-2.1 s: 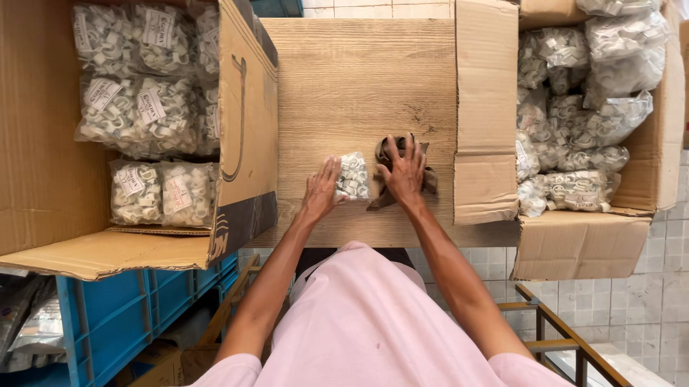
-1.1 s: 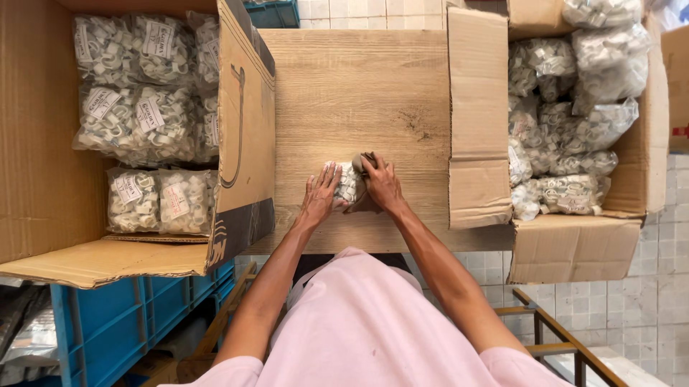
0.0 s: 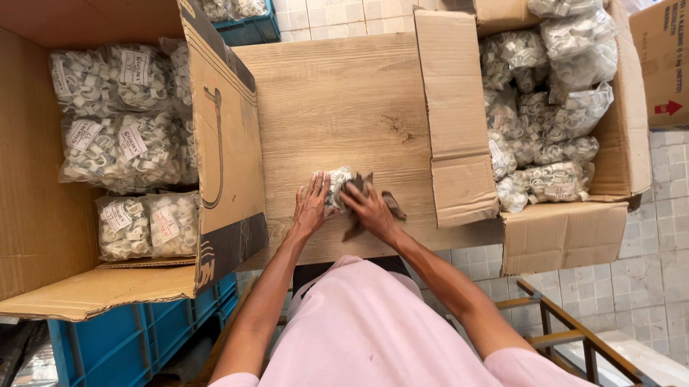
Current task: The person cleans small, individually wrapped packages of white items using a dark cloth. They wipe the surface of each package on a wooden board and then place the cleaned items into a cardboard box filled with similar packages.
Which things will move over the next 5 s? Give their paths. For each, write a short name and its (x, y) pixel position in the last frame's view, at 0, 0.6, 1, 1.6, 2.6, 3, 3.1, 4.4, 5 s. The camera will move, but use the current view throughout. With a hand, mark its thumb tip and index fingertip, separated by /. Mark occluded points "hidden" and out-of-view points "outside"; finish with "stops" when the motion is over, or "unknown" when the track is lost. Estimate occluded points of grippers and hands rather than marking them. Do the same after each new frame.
dark brown cloth: (366, 202) (357, 191) (369, 185) (362, 187) (355, 179) (359, 184) (359, 183) (365, 192) (374, 182)
left hand: (335, 211)/(329, 176) (337, 213)/(330, 177) (338, 214)/(332, 179) (342, 214)/(341, 184) (341, 213)/(338, 191) (341, 212)/(338, 188) (340, 212)/(339, 185) (334, 211)/(334, 179) (329, 208)/(339, 184)
right hand: (356, 205)/(339, 194) (347, 192)/(338, 176) (360, 177)/(355, 170) (356, 187)/(347, 173) (347, 175)/(337, 175) (352, 174)/(341, 174) (354, 172)/(342, 171) (368, 191)/(355, 174) (371, 181)/(358, 167)

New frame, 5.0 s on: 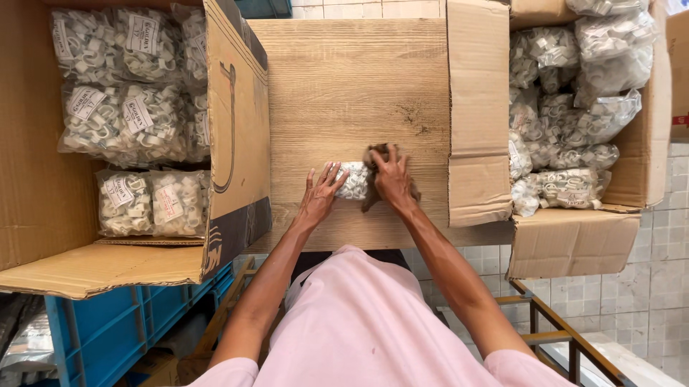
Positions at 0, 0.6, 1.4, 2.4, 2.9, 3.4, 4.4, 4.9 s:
dark brown cloth: (384, 174) (387, 187) (381, 195) (367, 168) (378, 195) (387, 188) (369, 180) (372, 204)
left hand: (336, 197)/(348, 173) (350, 199)/(335, 165) (344, 200)/(338, 163) (343, 201)/(338, 165) (344, 201)/(338, 164) (333, 198)/(346, 173) (340, 200)/(342, 180) (338, 204)/(345, 161)
right hand: (381, 173)/(369, 157) (386, 185)/(375, 167) (372, 196)/(365, 183) (355, 161)/(349, 153) (366, 200)/(359, 191) (374, 184)/(368, 177) (357, 181)/(349, 172) (356, 205)/(346, 197)

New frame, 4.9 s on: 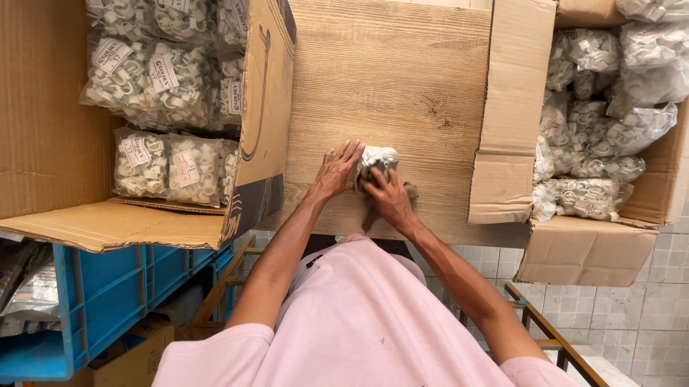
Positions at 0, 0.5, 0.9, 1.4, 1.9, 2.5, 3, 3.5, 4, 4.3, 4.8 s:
dark brown cloth: (385, 193) (410, 188) (418, 174) stops
clear bag of white clips: (375, 164) (375, 172) (374, 168) (377, 173) (394, 176) (196, 88) (137, 113) (140, 161) (140, 168) (133, 164) (117, 160)
left hand: (352, 190)/(364, 147) (354, 190)/(363, 150) (361, 201)/(364, 159) (364, 192)/(380, 164) (402, 205)/(400, 180) (167, 116)/(172, 109) (102, 139)/(111, 102) (91, 178)/(99, 153) (99, 176)/(108, 138) (101, 188)/(105, 136) (103, 173)/(105, 123)
right hand: (370, 192)/(362, 183) (405, 191)/(401, 173) (380, 181)/(393, 173) (386, 176)/(383, 172) (406, 167)/(380, 165) (181, 69)/(189, 41) (122, 102)/(149, 96) (147, 159)/(145, 145) (135, 158)/(136, 147) (147, 144)/(136, 127) (189, 130)/(177, 109)

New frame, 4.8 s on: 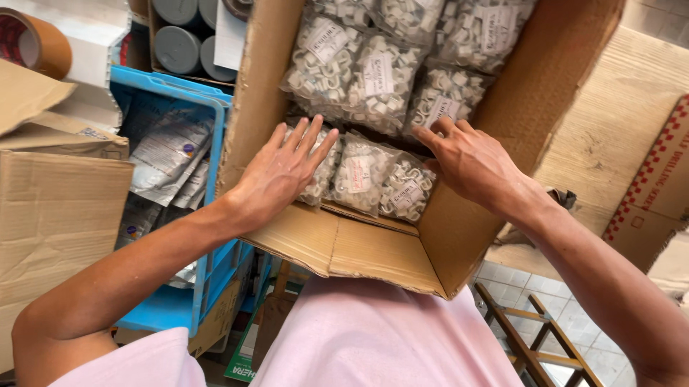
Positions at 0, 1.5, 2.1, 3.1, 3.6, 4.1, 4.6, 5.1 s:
clear bag of white clips: outside outside outside outside (645, 253) (493, 203) (498, 202) (496, 190)
left hand: (310, 181)/(334, 134) outside outside outside outside (484, 211)/(524, 200) (525, 230)/(508, 194) (504, 207)/(519, 194)
right hand: (430, 165)/(417, 135) outside outside outside (686, 282)/(679, 253) (512, 224)/(515, 208) (544, 221)/(539, 208) (504, 220)/(513, 220)

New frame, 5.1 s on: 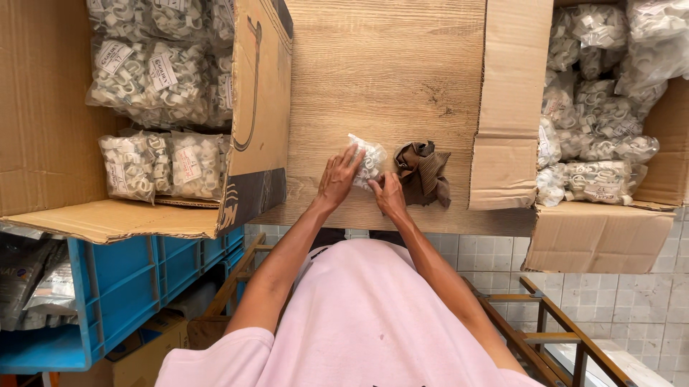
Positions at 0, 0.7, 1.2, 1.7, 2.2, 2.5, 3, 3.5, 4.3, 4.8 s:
dark brown cloth: (423, 172) (423, 172) (423, 172) (418, 175) (386, 180) (386, 167) (391, 166) (404, 155) (386, 161) (392, 157)
left hand: (358, 170)/(364, 154) (365, 184)/(369, 158) stops
right hand: (366, 183)/(379, 182) (383, 170)/(383, 161) (380, 178)/(382, 168) (398, 173)/(411, 146) (382, 179)/(371, 165) (383, 167)/(370, 154) (392, 165)/(374, 153) (398, 150)/(386, 142) (381, 156)/(367, 155) (384, 147)/(373, 145)

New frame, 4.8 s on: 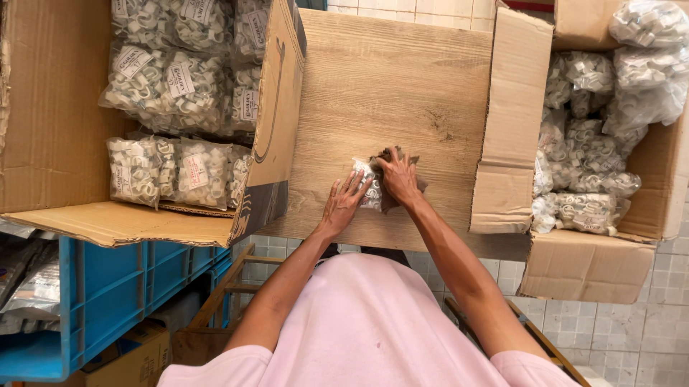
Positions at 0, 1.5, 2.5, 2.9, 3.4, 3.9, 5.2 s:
dark brown cloth: (395, 176) (389, 169) (400, 177) (402, 187) (398, 195) (401, 202) (401, 213)
right hand: (388, 167)/(377, 164) (382, 161)/(370, 158) (399, 177)/(385, 162) (403, 187)/(390, 170) (396, 194)/(383, 182) (401, 201)/(388, 185) (397, 213)/(382, 206)

